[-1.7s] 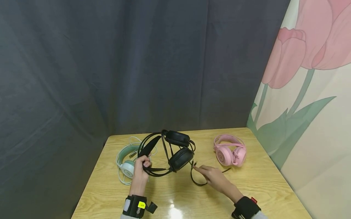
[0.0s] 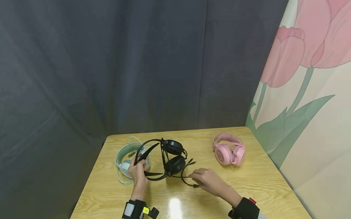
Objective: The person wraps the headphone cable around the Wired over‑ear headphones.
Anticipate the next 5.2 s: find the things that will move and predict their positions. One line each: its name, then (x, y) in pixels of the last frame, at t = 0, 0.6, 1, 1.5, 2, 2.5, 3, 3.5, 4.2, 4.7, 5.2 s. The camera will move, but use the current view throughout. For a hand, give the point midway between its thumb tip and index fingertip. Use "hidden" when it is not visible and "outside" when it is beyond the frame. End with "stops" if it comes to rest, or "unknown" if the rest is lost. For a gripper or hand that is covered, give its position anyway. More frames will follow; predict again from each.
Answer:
black wired headphones: (165, 159) (164, 160) (166, 162) (174, 166) (177, 170) (179, 176) (180, 181) (177, 181) (176, 179) (173, 177) (170, 171)
left hand: (147, 158) (145, 160) (147, 161) (157, 161) (160, 162) (165, 163) (166, 165) (161, 166) (157, 166) (154, 165) (151, 164)
right hand: (194, 179) (201, 174) (202, 169) (192, 169) (196, 166) (193, 166) (195, 163) (199, 162) (204, 160) (207, 160) (211, 158)

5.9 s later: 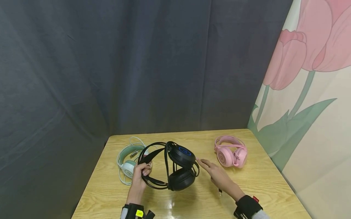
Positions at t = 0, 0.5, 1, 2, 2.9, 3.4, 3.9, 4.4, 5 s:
black wired headphones: (172, 165) (170, 157) (168, 153) (178, 171) (177, 174) (178, 173) (188, 153) (189, 148) (188, 147)
left hand: (152, 163) (154, 162) (153, 160) (163, 163) (161, 169) (162, 160) (157, 162) (156, 162) (129, 162)
right hand: (209, 166) (205, 173) (195, 184) (190, 181) (187, 191) (187, 189) (187, 160) (185, 151) (185, 154)

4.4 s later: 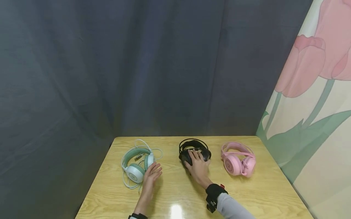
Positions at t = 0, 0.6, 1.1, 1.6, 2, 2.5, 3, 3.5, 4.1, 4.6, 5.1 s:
mint green wired headphones: (139, 164) (139, 164) (140, 164) (140, 162) (142, 163) (147, 156) (157, 155) (161, 157) (169, 174) (180, 179) (180, 175)
left hand: (160, 167) (133, 165) (131, 169) (136, 168) (139, 167) (148, 162) (159, 162) (142, 160) (152, 161) (166, 166) (163, 165)
right hand: (190, 156) (191, 159) (197, 181) (201, 185) (199, 187) (175, 173) (162, 165) (170, 169) (186, 187) (199, 191) (202, 183)

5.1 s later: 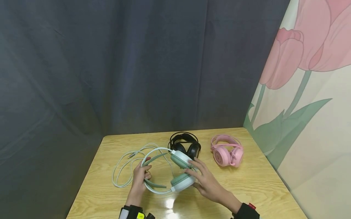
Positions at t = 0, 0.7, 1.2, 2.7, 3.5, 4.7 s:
mint green wired headphones: (171, 171) (168, 165) (166, 166) (160, 172) (156, 176) (170, 187)
left hand: (155, 162) (150, 160) (147, 162) (143, 165) (140, 167) (157, 170)
right hand: (192, 177) (196, 177) (197, 173) (187, 174) (198, 176) (185, 166)

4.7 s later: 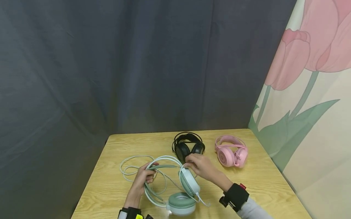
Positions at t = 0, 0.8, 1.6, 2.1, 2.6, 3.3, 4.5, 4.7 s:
mint green wired headphones: (174, 186) (176, 188) (170, 183) (171, 175) (173, 164) (171, 161) (162, 161) (164, 161)
left hand: (161, 168) (161, 170) (151, 168) (151, 163) (153, 158) (151, 156) (143, 158) (144, 159)
right hand: (189, 165) (196, 160) (202, 160) (196, 170) (190, 180) (185, 186) (194, 178) (196, 172)

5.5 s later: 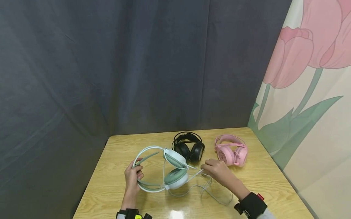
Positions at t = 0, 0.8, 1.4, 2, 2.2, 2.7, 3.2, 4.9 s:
mint green wired headphones: (164, 169) (166, 172) (174, 179) (175, 186) (174, 185) (173, 185) (173, 186) (173, 158)
left hand: (146, 163) (150, 163) (159, 166) (162, 168) (160, 168) (157, 169) (155, 169) (153, 155)
right hand: (204, 171) (198, 167) (193, 167) (191, 164) (193, 161) (196, 162) (199, 159) (190, 172)

